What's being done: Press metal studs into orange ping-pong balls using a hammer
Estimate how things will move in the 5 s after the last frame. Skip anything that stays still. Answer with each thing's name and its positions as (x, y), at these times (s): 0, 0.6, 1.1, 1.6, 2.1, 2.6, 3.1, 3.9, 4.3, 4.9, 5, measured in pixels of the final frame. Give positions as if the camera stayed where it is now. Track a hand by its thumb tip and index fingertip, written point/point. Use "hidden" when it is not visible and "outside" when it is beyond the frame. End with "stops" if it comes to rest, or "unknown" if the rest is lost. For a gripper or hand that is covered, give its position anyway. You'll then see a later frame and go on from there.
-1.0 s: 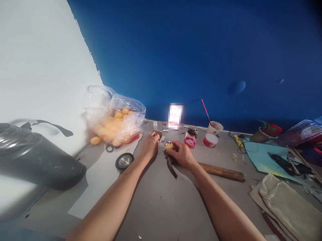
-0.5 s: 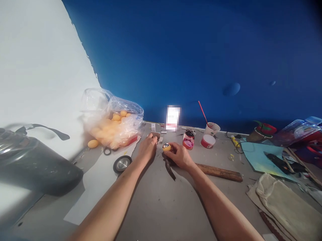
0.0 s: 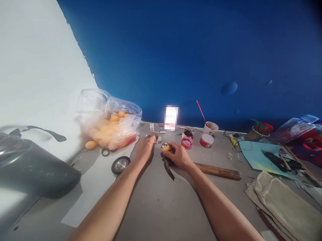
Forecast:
left hand: (152, 144)/(155, 144) (150, 140)/(153, 141) (161, 143)/(162, 143) (164, 145)/(165, 144) (169, 147)/(169, 145) (165, 149)/(166, 150) (165, 151)/(168, 149) (166, 151)/(170, 148) (169, 153)/(169, 149) stops
right hand: (164, 153)/(164, 148) (164, 153)/(164, 149) (166, 152)/(165, 145) (165, 152)/(164, 144) (166, 153)/(163, 145) (167, 150)/(163, 150) stops

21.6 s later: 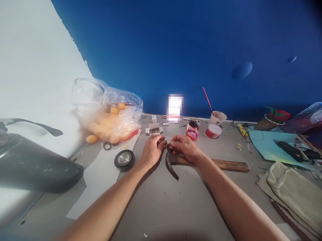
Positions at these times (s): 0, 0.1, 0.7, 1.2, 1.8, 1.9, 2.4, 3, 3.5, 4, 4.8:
orange ping-pong ball with metal studs: (162, 143) (162, 142) (161, 138) (159, 136) (159, 138) (159, 137) (163, 139) stops
claw hammer with wooden handle: (207, 164) (207, 164) (207, 164) (207, 164) (207, 163) (207, 163) (204, 155) (205, 155) (206, 155) (203, 156) (205, 157)
left hand: (164, 140)/(166, 140) (164, 140)/(166, 140) (165, 141)/(164, 134) (164, 137)/(161, 131) (164, 141)/(161, 134) (164, 141)/(161, 134) (166, 144)/(166, 136) stops
right hand: (168, 143)/(172, 145) (168, 143)/(172, 145) (168, 143)/(172, 145) (172, 155)/(170, 150) (177, 159)/(179, 157) (178, 156)/(179, 154) (179, 150)/(181, 151) (181, 148)/(182, 149) (181, 148)/(183, 149) (180, 149)/(180, 151) (181, 149)/(181, 148)

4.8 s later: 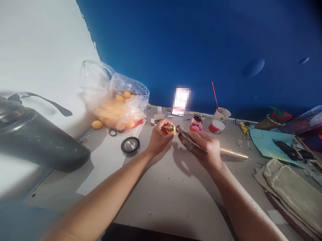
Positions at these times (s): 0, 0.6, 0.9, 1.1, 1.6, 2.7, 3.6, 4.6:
claw hammer with wooden handle: (211, 147) (210, 148) (218, 151) (216, 150) (212, 152) stops
left hand: (174, 134)/(173, 128) (175, 134)/(174, 128) (170, 131)/(169, 124) (169, 130)/(168, 123) (172, 126)/(172, 121) (178, 135)/(178, 134) (173, 132)/(173, 127) (178, 135)/(176, 132)
right hand: (188, 138)/(187, 139) (187, 139)/(187, 141) (189, 141)/(189, 139) (186, 144)/(185, 140) (186, 146)/(183, 144) (182, 145)/(182, 145) (182, 141)/(182, 144) (168, 119)/(167, 122)

